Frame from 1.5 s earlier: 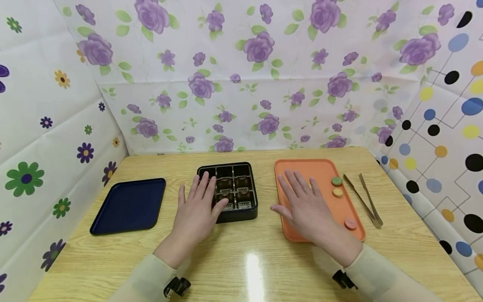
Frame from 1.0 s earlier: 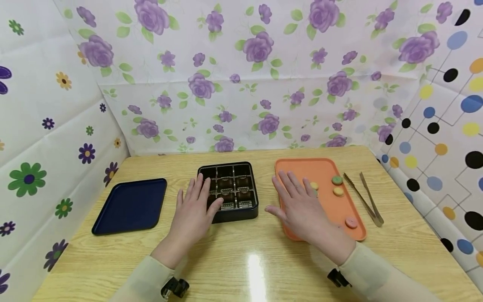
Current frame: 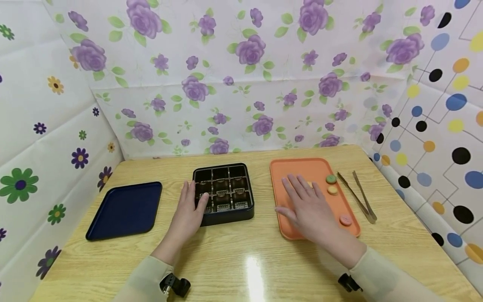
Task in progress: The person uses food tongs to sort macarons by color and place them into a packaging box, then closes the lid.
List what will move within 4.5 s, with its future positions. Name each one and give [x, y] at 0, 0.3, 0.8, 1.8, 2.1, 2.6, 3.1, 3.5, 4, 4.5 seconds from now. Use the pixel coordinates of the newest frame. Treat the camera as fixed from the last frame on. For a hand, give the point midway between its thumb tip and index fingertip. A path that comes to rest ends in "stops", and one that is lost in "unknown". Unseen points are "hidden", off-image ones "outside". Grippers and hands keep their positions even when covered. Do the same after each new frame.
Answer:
metal food tongs: [359, 200] [359, 200] [359, 200] [359, 200] [359, 200] [348, 192] [349, 191] [349, 189] [350, 188] [352, 186]
right hand: [276, 193] [289, 190] [312, 185] [351, 187] [355, 189] [361, 193] [362, 193] [362, 193] [367, 194] [369, 193]

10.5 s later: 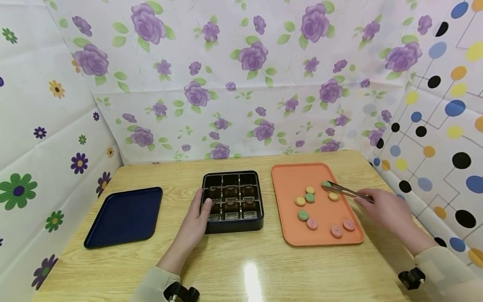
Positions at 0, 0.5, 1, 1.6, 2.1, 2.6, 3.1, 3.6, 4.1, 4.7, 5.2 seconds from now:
metal food tongs: [349, 192] [347, 191] [348, 192] [347, 191] [346, 189] [341, 184] [334, 181] [325, 181] [311, 182] [291, 189] [281, 198]
green macaron: [327, 185] [326, 184] [326, 185] [325, 185] [324, 181] [318, 176] [311, 173] [301, 174] [286, 175] [266, 185] [255, 196]
right hand: [348, 196] [345, 195] [346, 196] [347, 196] [344, 192] [339, 188] [333, 184] [326, 185] [311, 186] [294, 193] [284, 200]

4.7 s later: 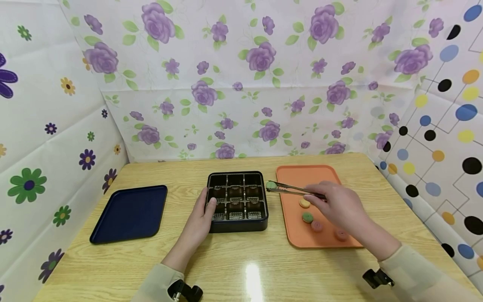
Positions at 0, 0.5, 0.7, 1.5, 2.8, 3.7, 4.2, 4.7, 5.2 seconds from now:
metal food tongs: [296, 190] [286, 199] [281, 203] [278, 208] [277, 208] [276, 209] [282, 201] [294, 191] [303, 189]
green macaron: [271, 185] [260, 196] [255, 201] [254, 208] [253, 209] [253, 215] stops
right hand: [299, 194] [289, 201] [284, 204] [282, 209] [281, 208] [279, 208] [285, 201] [298, 194] [307, 192]

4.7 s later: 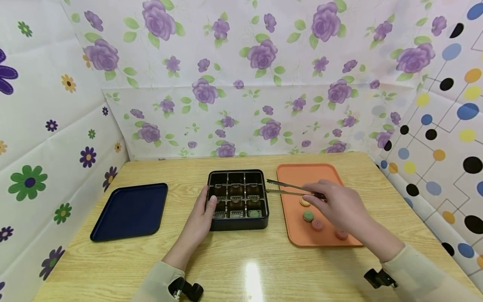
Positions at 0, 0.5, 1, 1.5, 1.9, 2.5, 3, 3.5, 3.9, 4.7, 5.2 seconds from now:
metal food tongs: [294, 190] [304, 187] [315, 188] [327, 189] [338, 193] [348, 200] [350, 205] [346, 206] [343, 206] stops
right hand: [298, 193] [308, 191] [318, 192] [328, 194] [337, 197] [348, 203] [350, 209] [347, 210] [345, 209] [341, 208] [341, 208]

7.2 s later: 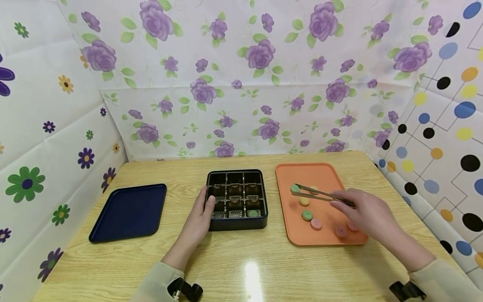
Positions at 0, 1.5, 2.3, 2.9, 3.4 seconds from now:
metal food tongs: [323, 195] [293, 191] [283, 190] [277, 191] [275, 191]
green macaron: [295, 189] [267, 186] [258, 186] [254, 188] [253, 190]
right hand: [324, 198] [297, 194] [287, 193] [281, 193] [279, 193]

